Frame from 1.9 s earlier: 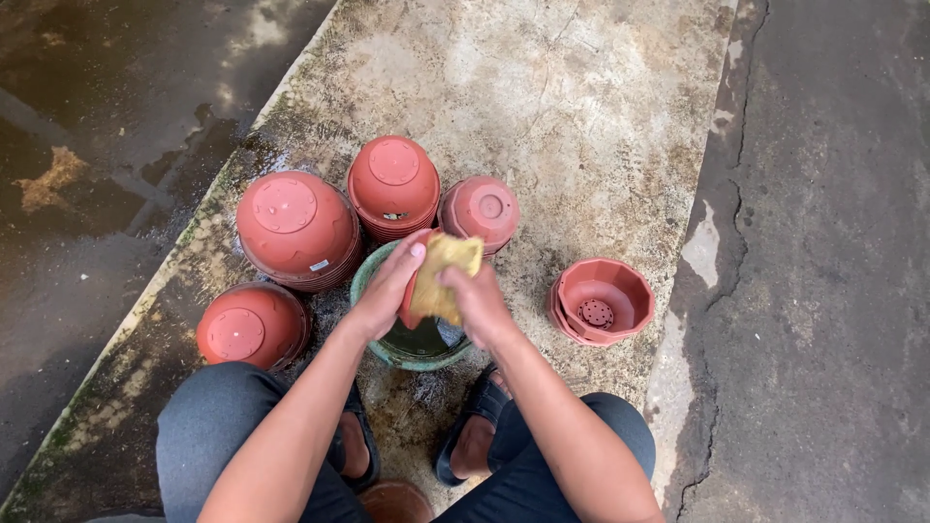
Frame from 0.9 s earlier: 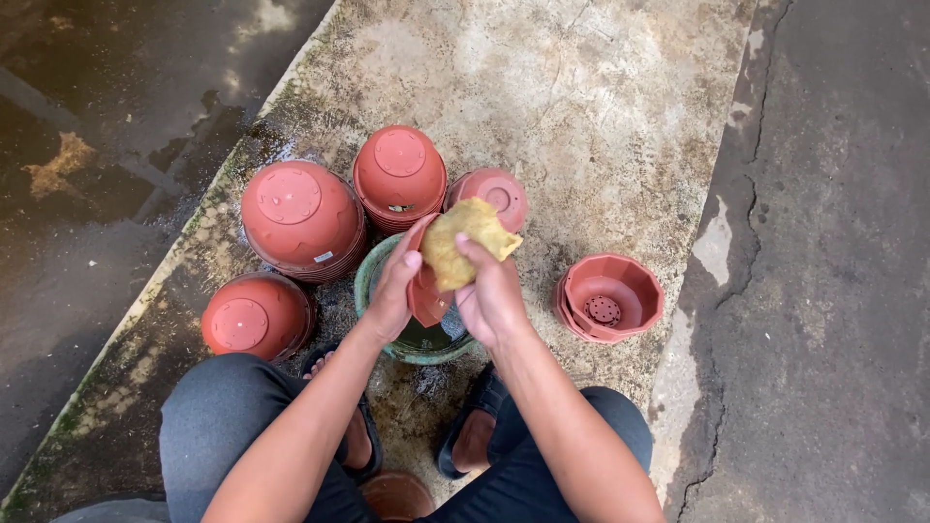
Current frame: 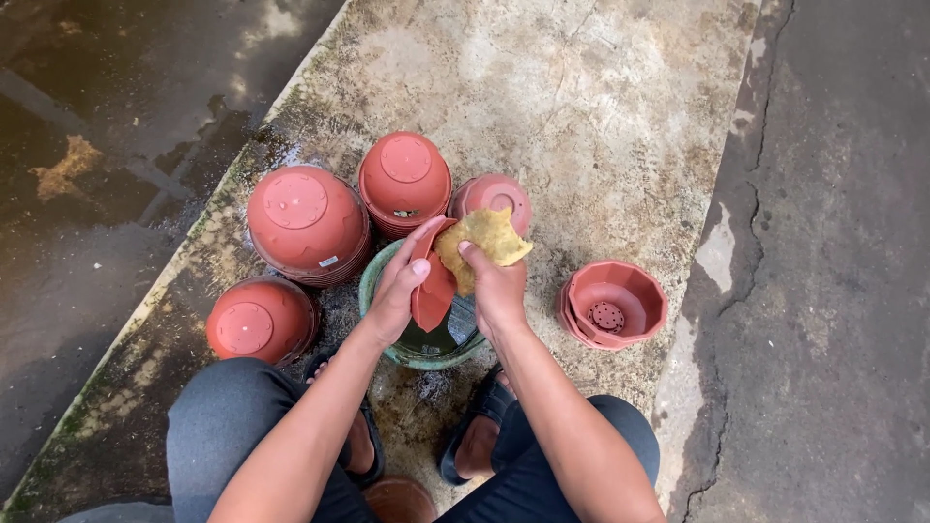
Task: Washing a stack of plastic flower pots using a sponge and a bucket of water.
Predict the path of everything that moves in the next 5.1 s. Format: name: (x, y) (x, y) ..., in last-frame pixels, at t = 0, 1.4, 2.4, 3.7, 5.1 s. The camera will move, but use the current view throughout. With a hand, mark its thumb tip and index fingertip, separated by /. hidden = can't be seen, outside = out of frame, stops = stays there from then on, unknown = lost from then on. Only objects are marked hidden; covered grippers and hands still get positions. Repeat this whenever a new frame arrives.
red faceted plastic pot saucer: (432, 276) (435, 263) (442, 301) (420, 273) (432, 301)
yellow sponge cloth: (480, 244) (434, 303) (475, 246) (449, 274) (428, 304)
left hand: (427, 260)/(439, 209) (387, 235)/(434, 223) (415, 236)/(456, 263) (400, 239)/(431, 208) (402, 247)/(444, 255)
right hand: (460, 245)/(486, 230) (443, 324)/(419, 298) (469, 258)/(485, 246) (429, 302)/(440, 277) (415, 302)/(415, 287)

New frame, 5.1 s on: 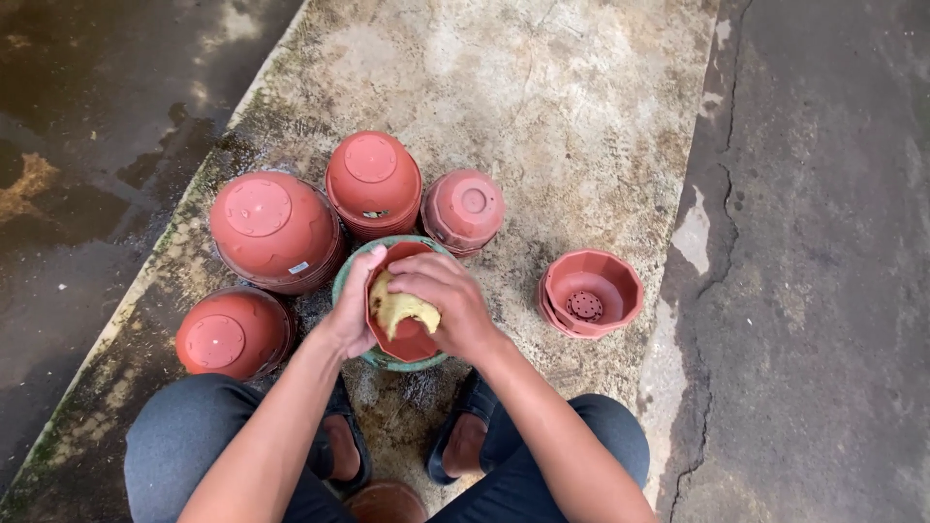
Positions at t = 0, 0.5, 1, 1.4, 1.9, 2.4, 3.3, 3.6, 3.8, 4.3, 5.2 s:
red faceted plastic pot saucer: (408, 302) (390, 279) (409, 280) (389, 309) (388, 323) (394, 330) (377, 288) (379, 251) (384, 247) (405, 278) (434, 297)
yellow sponge cloth: (401, 307) (432, 254) (452, 243) (434, 308) (413, 318) (420, 322) (430, 296) (438, 274) (446, 263) (415, 253) (403, 242)
left hand: (373, 249)/(419, 254) (367, 247)/(405, 219) (400, 243)/(403, 229) (380, 272)/(385, 287) (373, 318)/(379, 331) (394, 314)/(394, 329) (400, 286)/(377, 294) (394, 245)/(374, 250) (394, 236)/(386, 237) (385, 260)/(403, 262) (406, 268)/(428, 275)
right hand: (387, 305)/(386, 289) (429, 274)/(428, 276) (459, 256)/(443, 239) (430, 313)/(438, 320) (406, 314)/(423, 298) (406, 325)/(416, 335) (442, 256)/(432, 277) (444, 245)/(437, 250) (431, 250)/(444, 248) (403, 249)/(411, 247) (357, 256)/(398, 240)

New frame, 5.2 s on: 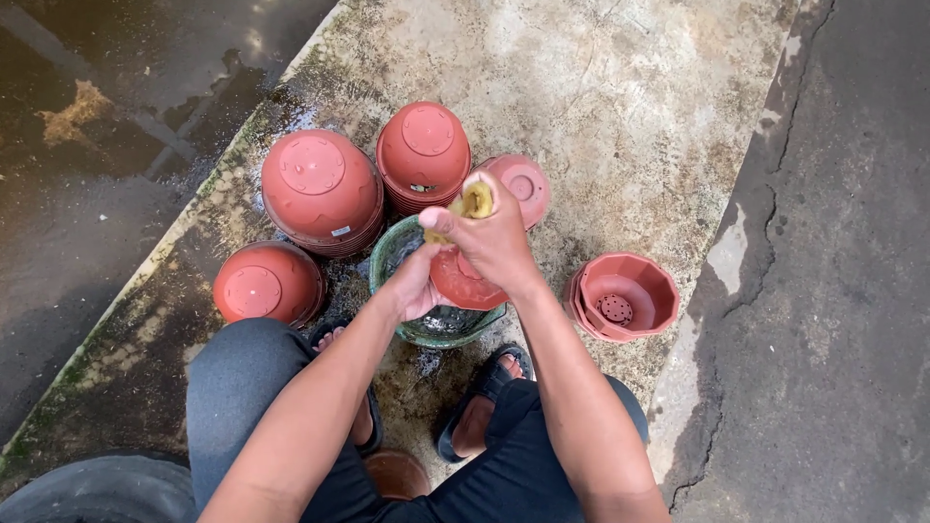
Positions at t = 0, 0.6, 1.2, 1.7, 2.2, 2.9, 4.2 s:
red faceted plastic pot saucer: (468, 272) (457, 253) (454, 254) (458, 253) (426, 248) (451, 240) (429, 222)
yellow sponge cloth: (468, 208) (483, 211) (479, 214) (506, 216) (500, 221) (506, 209) (466, 229)
left hand: (445, 239)/(464, 250) (426, 207)/(455, 232) (420, 207)/(454, 235) (414, 202)/(455, 232) (434, 264)/(419, 257) (407, 196)/(444, 205) (397, 194)/(430, 189)
right hand: (422, 214)/(463, 205) (454, 217)/(458, 192) (458, 191)/(458, 249) (489, 183)/(478, 243) (480, 210)/(484, 235) (498, 214)/(498, 191) (464, 260)/(455, 243)

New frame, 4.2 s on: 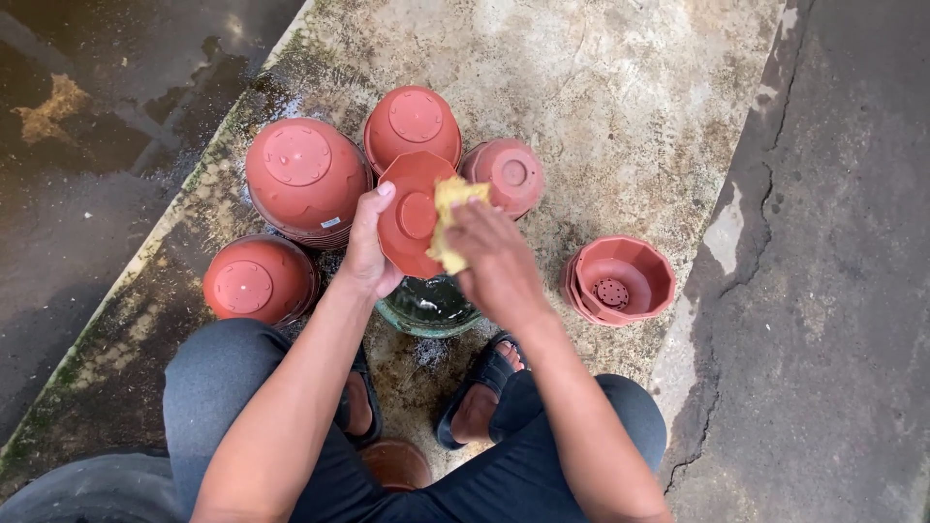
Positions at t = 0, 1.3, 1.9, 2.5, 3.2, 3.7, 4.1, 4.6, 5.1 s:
red faceted plastic pot saucer: (417, 215) (411, 229) (411, 225) (418, 225) (419, 233) (412, 220) (417, 234) (429, 237) (435, 244)
yellow sponge cloth: (455, 221) (461, 220) (439, 244) (476, 208) (456, 216) (485, 198) (438, 222) (457, 225) (446, 263)
left hand: (382, 187)/(417, 180) (385, 173)/(424, 190) (386, 189)/(418, 178) (366, 177)/(411, 177) (382, 192)/(421, 186) (358, 188)/(404, 179) (388, 185)/(426, 185) (405, 189)/(441, 185) (430, 226)/(449, 180)
right hand: (454, 253)/(444, 236) (494, 249)/(459, 226) (451, 263)/(434, 240) (471, 223)/(478, 200) (448, 236)/(462, 197) (495, 218)/(502, 193) (454, 246)/(444, 203) (474, 244)/(453, 216) (447, 266)/(444, 253)

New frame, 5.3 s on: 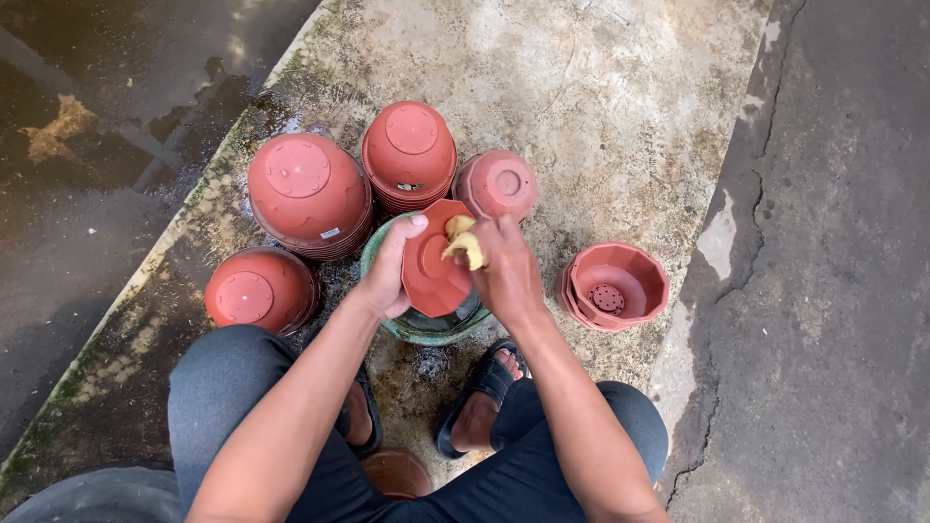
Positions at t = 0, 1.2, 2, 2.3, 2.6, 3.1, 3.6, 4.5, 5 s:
red faceted plastic pot saucer: (437, 257) (443, 280) (417, 245) (444, 242) (440, 225) (436, 248) (429, 266) (431, 265) (399, 230)
yellow sponge cloth: (464, 243) (445, 252) (428, 283) (516, 244) (544, 208) (469, 219) (435, 218) (463, 222) (410, 249)
left hand: (424, 220)/(453, 205) (424, 210)/(452, 236) (386, 203)/(419, 214) (391, 188)/(422, 197) (432, 234)/(426, 189) (396, 195)/(439, 188) (390, 201)/(423, 194) (398, 206)/(438, 216) (358, 195)/(394, 198)
right hand: (461, 251)/(464, 233) (455, 238)/(447, 228) (419, 293)/(414, 272) (479, 275)/(478, 251) (528, 216)/(536, 198) (457, 225)/(456, 190) (449, 236)/(418, 211) (463, 222)/(448, 196) (405, 302)/(378, 267)

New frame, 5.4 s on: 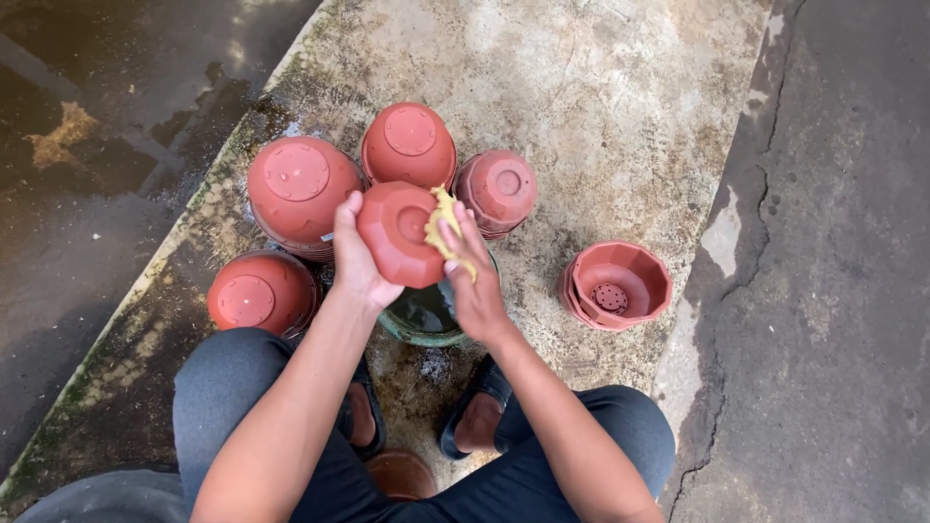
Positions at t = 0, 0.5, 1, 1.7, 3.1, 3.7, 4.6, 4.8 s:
red faceted plastic pot saucer: (404, 234) (403, 242) (412, 251) (404, 234) (416, 273) (391, 233) (404, 232) (408, 231)
yellow sponge cloth: (448, 231) (419, 249) (436, 236) (439, 239) (423, 218) (421, 254) (444, 239) (440, 240)
left hand: (355, 188)/(389, 189) (353, 194)/(400, 200) (366, 196)/(410, 201) (350, 197)/(386, 192) (379, 208)/(430, 214) (344, 180)/(393, 194) (372, 186)/(410, 187) (384, 195)/(416, 192)
right hand: (454, 260)/(437, 217) (418, 306)/(391, 264) (434, 282)/(415, 249) (439, 271)/(421, 254) (424, 246)/(409, 210) (429, 300)/(408, 263) (439, 273)/(426, 235) (436, 267)/(426, 237)

